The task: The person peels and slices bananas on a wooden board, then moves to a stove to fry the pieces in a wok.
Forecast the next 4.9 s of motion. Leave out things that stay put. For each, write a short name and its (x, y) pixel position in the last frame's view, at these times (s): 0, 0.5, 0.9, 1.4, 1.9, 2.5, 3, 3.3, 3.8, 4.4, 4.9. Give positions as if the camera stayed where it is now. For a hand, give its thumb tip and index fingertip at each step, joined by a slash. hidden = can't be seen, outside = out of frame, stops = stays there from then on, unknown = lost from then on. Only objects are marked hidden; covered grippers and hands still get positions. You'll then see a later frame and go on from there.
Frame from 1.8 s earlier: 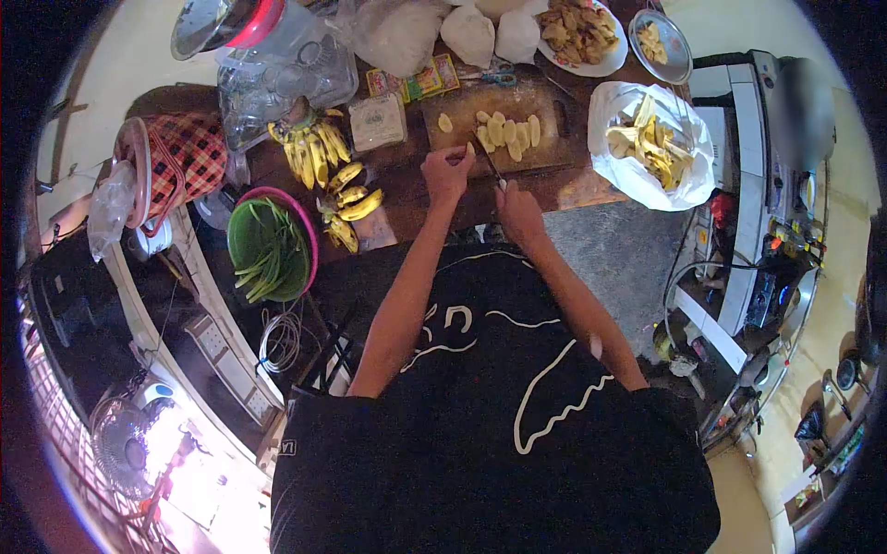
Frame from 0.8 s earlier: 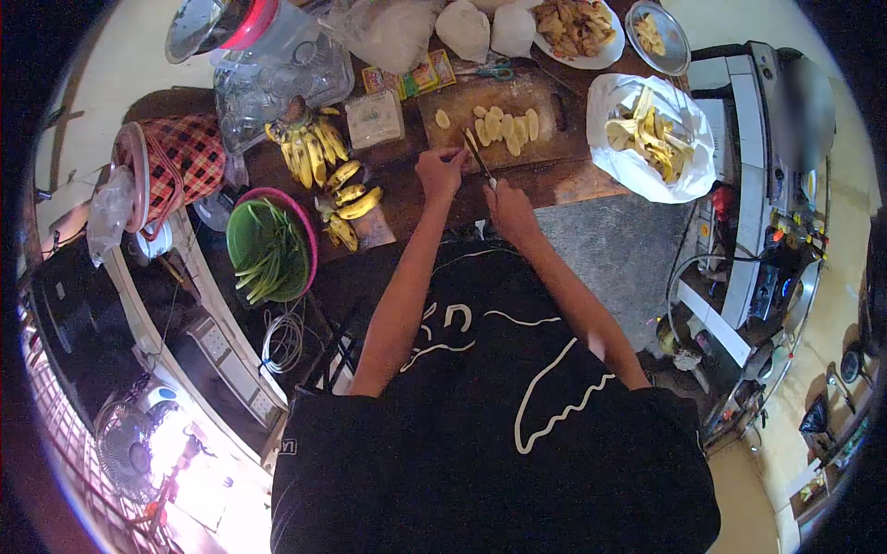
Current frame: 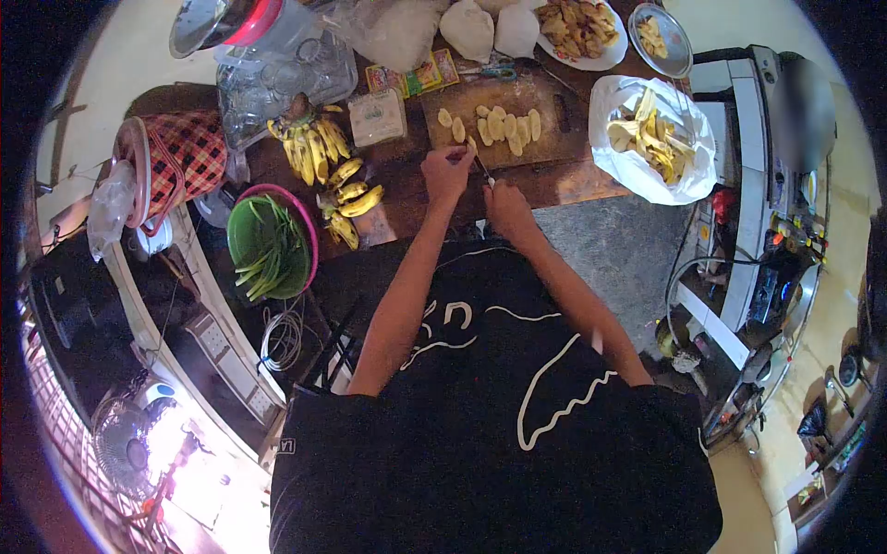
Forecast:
kitchen knife: (482, 163) (495, 157) (497, 152) (510, 158) (520, 142) (512, 129) (459, 151) (412, 182) (360, 205) (354, 211) (345, 213)
left hand: (472, 153)/(465, 154) (478, 148)/(470, 143) (476, 143)/(469, 133) (483, 148)/(491, 121) (476, 151)/(482, 122) (392, 172)/(386, 168) (352, 208)/(359, 210) (354, 200)/(350, 206) (365, 210)/(346, 215) (368, 206)/(339, 214) (373, 207)/(360, 209)
right hand: (486, 189)/(498, 192) (500, 185)/(514, 188) (503, 181)/(514, 183) (512, 176)/(524, 176) (517, 161)/(521, 176) (519, 156)/(523, 177) (478, 175)/(489, 179) (445, 192)/(459, 195) (381, 204)/(393, 193) (370, 204)/(389, 192) (364, 209)/(373, 202)

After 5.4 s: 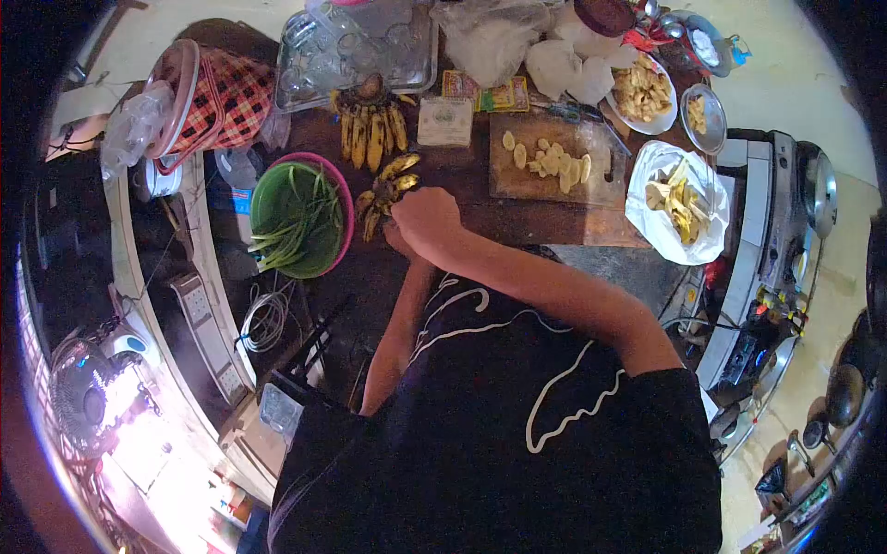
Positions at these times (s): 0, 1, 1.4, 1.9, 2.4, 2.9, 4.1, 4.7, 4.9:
left hand: (416, 206)/(408, 209) (416, 207)/(407, 215) (419, 204)/(409, 212) (410, 217)/(398, 220) (414, 215)/(399, 222) (412, 216)/(397, 223) (415, 211)/(381, 210) (420, 220)/(378, 219) (416, 219)/(386, 214)
right hand: (409, 222)/(412, 219) (411, 235)/(417, 236) (424, 225)/(434, 229) (429, 210)/(443, 204) (417, 216)/(432, 210) (417, 218)/(428, 210) (413, 203)/(418, 199) (421, 219)/(423, 217) (426, 223)/(427, 220)

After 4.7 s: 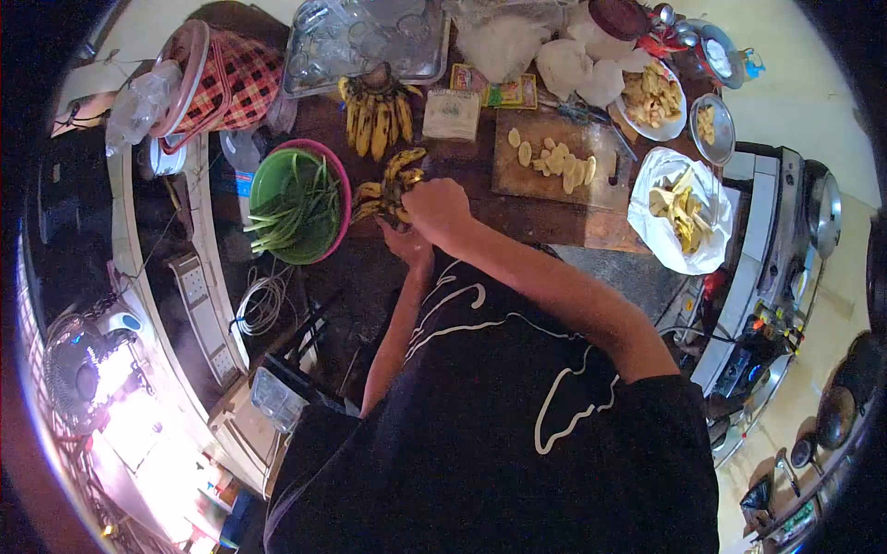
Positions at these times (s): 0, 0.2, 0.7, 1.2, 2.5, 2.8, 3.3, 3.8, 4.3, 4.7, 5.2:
kitchen knife: hidden hidden hidden (560, 201) (705, 259) (694, 258) (734, 224) (751, 228) (740, 236) (741, 235) (755, 221)
single banana: (402, 215) (406, 214) (422, 213) (478, 200) (706, 223) (694, 218) (707, 234) (722, 215) (724, 176) (729, 206) (733, 218)
left hand: (421, 212)/(379, 208) (417, 211)/(387, 204) (417, 205)/(387, 208) (478, 195)/(468, 186) (713, 216)/(708, 224) (700, 214)/(695, 218) (712, 247)/(710, 230) (721, 220)/(724, 210) (724, 165)/(725, 156) (732, 208)/(730, 198) (727, 227)/(727, 216)
right hand: (421, 211)/(423, 209) (425, 215)/(427, 212) (454, 206)/(474, 202) (564, 199)/(566, 208) (703, 282)/(700, 282) (696, 274)/(686, 273) (719, 243)/(711, 240) (731, 233)/(726, 235) (719, 242)/(713, 241) (728, 243)/(721, 243) (741, 233)/(732, 229)

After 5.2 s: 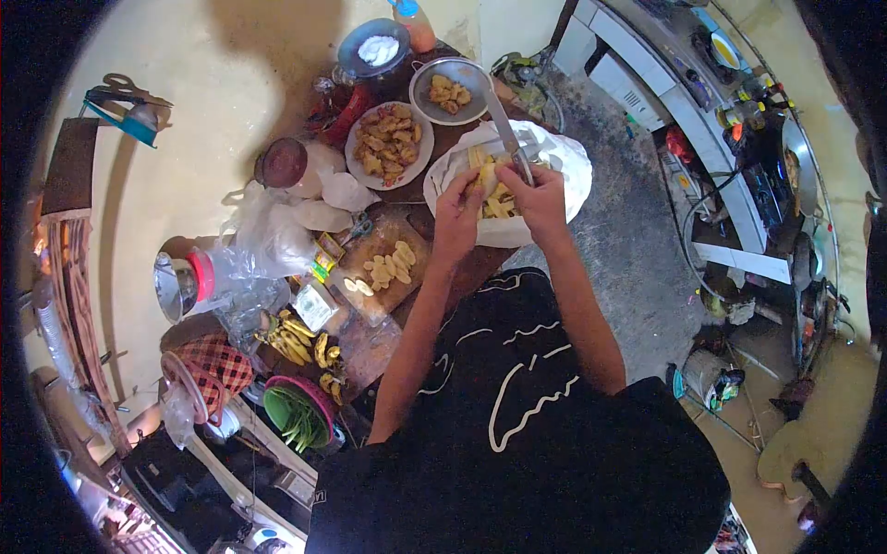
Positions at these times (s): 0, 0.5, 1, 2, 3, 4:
kitchen knife: (509, 134) (511, 130) (550, 153) (512, 134) (533, 150) (511, 138)
single banana: (482, 169) (463, 177) (439, 175) (476, 179) (438, 175) (486, 173)
left hand: (482, 187)/(482, 172) (469, 180)/(468, 168) (423, 171)/(428, 159) (478, 178)/(473, 173) (417, 173)/(425, 163) (484, 179)/(480, 164)
right hand: (500, 172)/(501, 174) (499, 174)/(499, 180) (537, 177)/(541, 184) (499, 172)/(502, 183) (524, 176)/(526, 186) (506, 166)/(507, 172)

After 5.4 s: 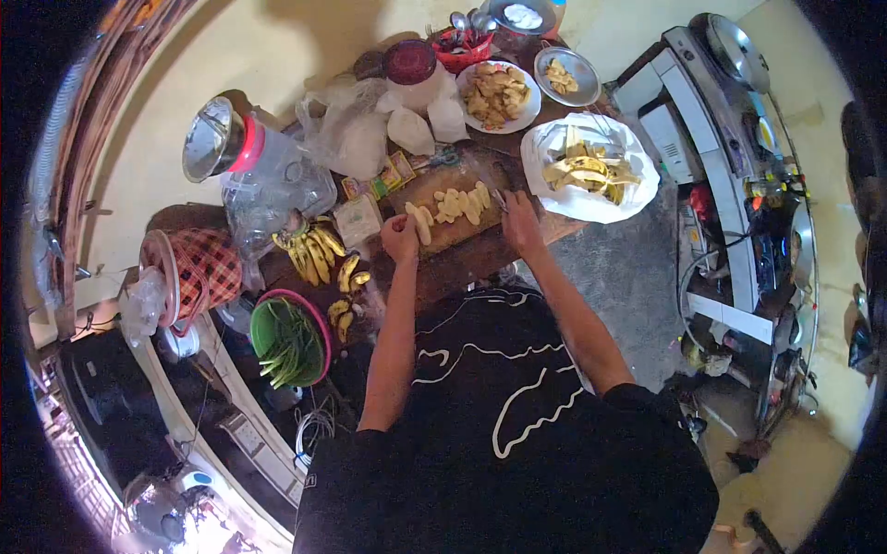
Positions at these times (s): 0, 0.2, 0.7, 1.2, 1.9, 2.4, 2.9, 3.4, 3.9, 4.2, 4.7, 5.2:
metal spatula with wooden handle: hidden hidden hidden (819, 285) (825, 266) (842, 267) (851, 280) (842, 275) (844, 271) (834, 264) (843, 268) (845, 275)
left hand: (411, 214)/(404, 217) (412, 219)/(403, 219) (547, 291)/(554, 293) (688, 270)/(696, 266) (692, 205)/(689, 203) (716, 202)/(711, 201) (709, 221)/(705, 220) (713, 215)/(709, 216) (694, 216)/(688, 216) (688, 220)/(680, 219) (698, 222)/(692, 222) (696, 217)/(692, 217)
right hand: (507, 213)/(508, 197) (510, 215)/(511, 194) (588, 309)/(590, 305) (632, 381)/(629, 383) (786, 283)/(785, 292) (805, 277)/(807, 283) (812, 301)/(809, 306) (804, 290)/(799, 295) (806, 282)/(800, 286) (799, 274)/(792, 275) (805, 287)/(799, 287) (806, 299)/(799, 302)

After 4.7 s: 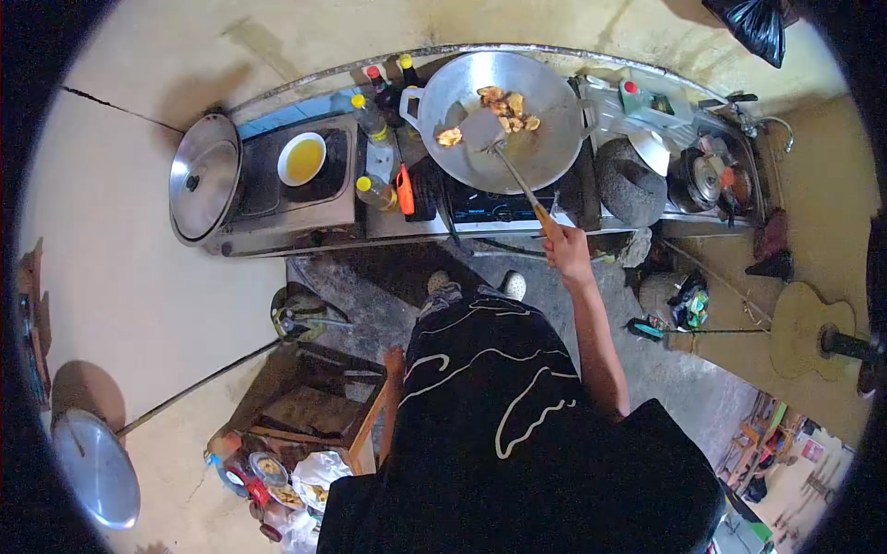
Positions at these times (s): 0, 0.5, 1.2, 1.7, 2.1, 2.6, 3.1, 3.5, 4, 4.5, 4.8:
metal spatula with wooden handle: (516, 175) (546, 165) (559, 160) (521, 147) (515, 128) (571, 134) (561, 136) (569, 145) (553, 152) (573, 150) (573, 149)
right hand: (550, 220)/(542, 235) (574, 225)/(572, 240) (577, 197)/(582, 212) (556, 196)/(551, 216) (546, 175)/(547, 189) (594, 178)/(599, 192) (596, 179)/(600, 192) (596, 180)/(601, 194) (596, 198)/(600, 208) (608, 197)/(613, 210) (600, 189)/(605, 203)

